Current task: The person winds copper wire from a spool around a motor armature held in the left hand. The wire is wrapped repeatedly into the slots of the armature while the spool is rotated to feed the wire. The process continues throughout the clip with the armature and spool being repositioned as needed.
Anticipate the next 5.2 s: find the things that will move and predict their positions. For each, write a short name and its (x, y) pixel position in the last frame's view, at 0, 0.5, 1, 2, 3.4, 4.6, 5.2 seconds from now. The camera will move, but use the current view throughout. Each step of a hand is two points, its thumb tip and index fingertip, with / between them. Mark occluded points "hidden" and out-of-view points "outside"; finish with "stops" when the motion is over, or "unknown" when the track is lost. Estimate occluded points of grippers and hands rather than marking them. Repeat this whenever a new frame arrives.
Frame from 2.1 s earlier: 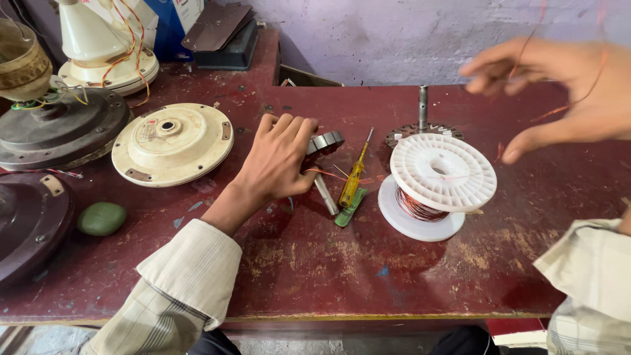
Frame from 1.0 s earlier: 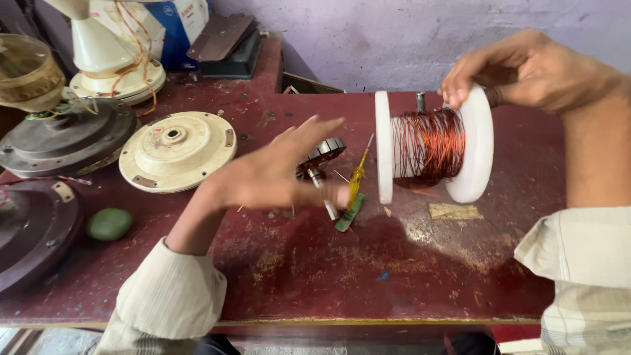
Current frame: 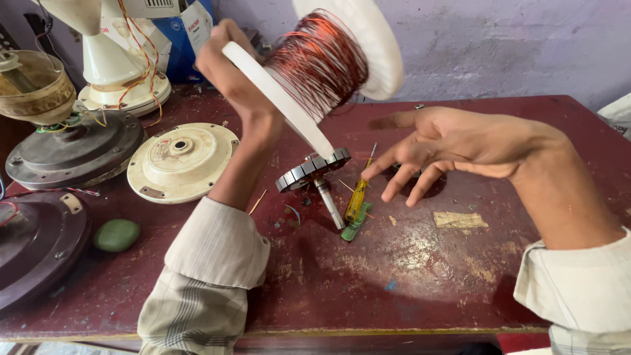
white spool of copper wire: (315, 67) (316, 84) (386, 209) (372, 199) (338, 88) (393, 225) (427, 212)
left hand: (213, 36)/(245, 63) (248, 34)/(242, 43) (363, 104)/(372, 101) (356, 101)/(352, 98) (321, 97)/(296, 102) (424, 154)/(408, 173) (414, 144)/(411, 162)
right hand: (401, 156)/(391, 174) (445, 125)/(436, 152) (445, 62)/(441, 80) (420, 110)/(411, 115) (365, 160)/(351, 162) (411, 211)/(402, 121) (451, 169)/(411, 133)

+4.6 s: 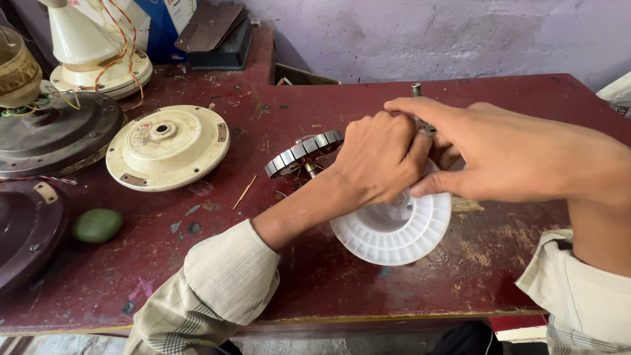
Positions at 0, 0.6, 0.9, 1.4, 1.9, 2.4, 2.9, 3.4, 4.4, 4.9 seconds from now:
white spool of copper wire: (390, 209) (422, 195) (450, 192) (467, 177) (447, 180) stops
slotted motor armature with shaft and copper windings: (305, 156) (305, 156) (305, 156) (305, 156) (305, 156) (299, 153) (313, 149) (321, 147) stops
left hand: (420, 134)/(403, 153) (409, 123)/(405, 142) (400, 168)/(377, 184) (367, 192)/(346, 207) (367, 204)/(364, 192) (262, 121)/(260, 122) (308, 140)/(311, 133) (319, 156)/(325, 131) (316, 156)/(316, 129) (315, 158)/(311, 128)
right hand: (406, 193)/(397, 98) (447, 148)/(405, 112) (457, 157)/(440, 134) (481, 142)/(467, 125) (427, 127)/(411, 87) (321, 170)/(339, 155) (333, 158)/(336, 159) (353, 134)/(348, 142) (335, 167)/(315, 162) (328, 160)/(311, 149)

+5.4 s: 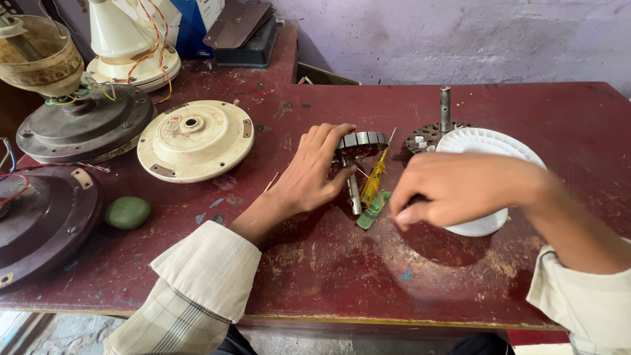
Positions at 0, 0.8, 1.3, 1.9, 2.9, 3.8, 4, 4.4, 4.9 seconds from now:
left hand: (352, 170)/(351, 126) (351, 157)/(348, 120) (348, 156)/(343, 130) (347, 154)/(337, 129) (347, 172)/(350, 127) (348, 168)/(349, 129) (352, 165)/(353, 128) (357, 157)/(345, 124) (350, 166)/(358, 138)
right hand: (401, 225)/(399, 229) (451, 61)/(423, 62) (407, 152)/(392, 157) (391, 178)/(368, 161) (423, 104)/(418, 118) (389, 244)/(379, 256) (385, 255)/(379, 270) (342, 232)/(371, 214) (377, 168)/(375, 163)

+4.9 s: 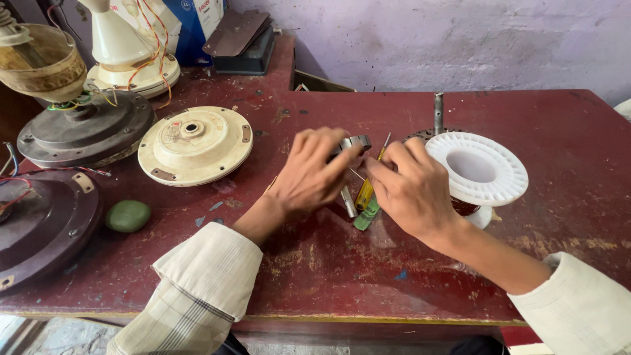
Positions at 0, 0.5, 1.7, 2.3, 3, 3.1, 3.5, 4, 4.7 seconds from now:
white spool of copper wire: (464, 181) (464, 181) (464, 181) (462, 187) (493, 160) (484, 162) (490, 163) (459, 164) (513, 86)
slotted motor armature with shaft and copper windings: (340, 149) (339, 149) (331, 154) (333, 155) (327, 154) (327, 155) (329, 153) (335, 147) (335, 147)
left hand: (346, 170)/(353, 142) (353, 165)/(350, 160) (338, 174)/(327, 171) (350, 170)/(342, 167) (352, 194)/(352, 184) (355, 199)/(355, 187) (368, 216)/(360, 201) (382, 152)/(390, 140) (390, 209)/(327, 189)
right hand: (372, 171)/(370, 166) (438, 139)/(440, 141) (496, 124)/(491, 132) (484, 146)/(476, 144) (477, 181)/(470, 129) (481, 177)/(473, 130) (490, 151)/(477, 136) (457, 147)/(424, 146) (502, 77)/(478, 60)

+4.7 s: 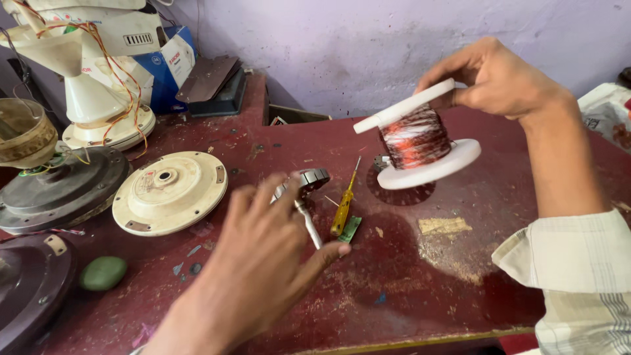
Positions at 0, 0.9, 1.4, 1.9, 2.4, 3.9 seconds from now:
white spool of copper wire: (415, 137) (376, 176) (357, 236) (328, 171) (309, 137) (337, 116)
left hand: (346, 247)/(290, 231) (363, 100)/(387, 136) (392, 177)/(390, 183) (341, 161)/(346, 146) (277, 93)/(275, 81) (262, 77)/(266, 82)
right hand: (444, 104)/(419, 91) (383, 145)/(374, 132) (406, 139)/(399, 120) (390, 99)/(369, 111) (393, 67)/(352, 110) (365, 129)/(371, 147)

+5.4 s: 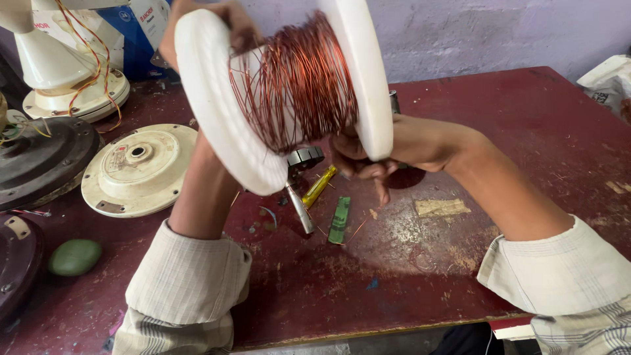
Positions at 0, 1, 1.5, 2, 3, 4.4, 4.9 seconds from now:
white spool of copper wire: (291, 87) (275, 198) (339, 220) (365, 217) (383, 227) stops
left hand: outside/(234, 26) (311, 86)/(291, 122) (370, 153)/(347, 157) (360, 142)/(362, 122) (299, 173)/(290, 156) (298, 173)/(282, 145) (307, 177)/(287, 139)
right hand: (345, 149)/(347, 169) (369, 162)/(348, 151) (386, 172)/(374, 173) (381, 188)/(359, 156) (339, 204)/(318, 142) (312, 177)/(297, 149) (312, 192)/(297, 185)

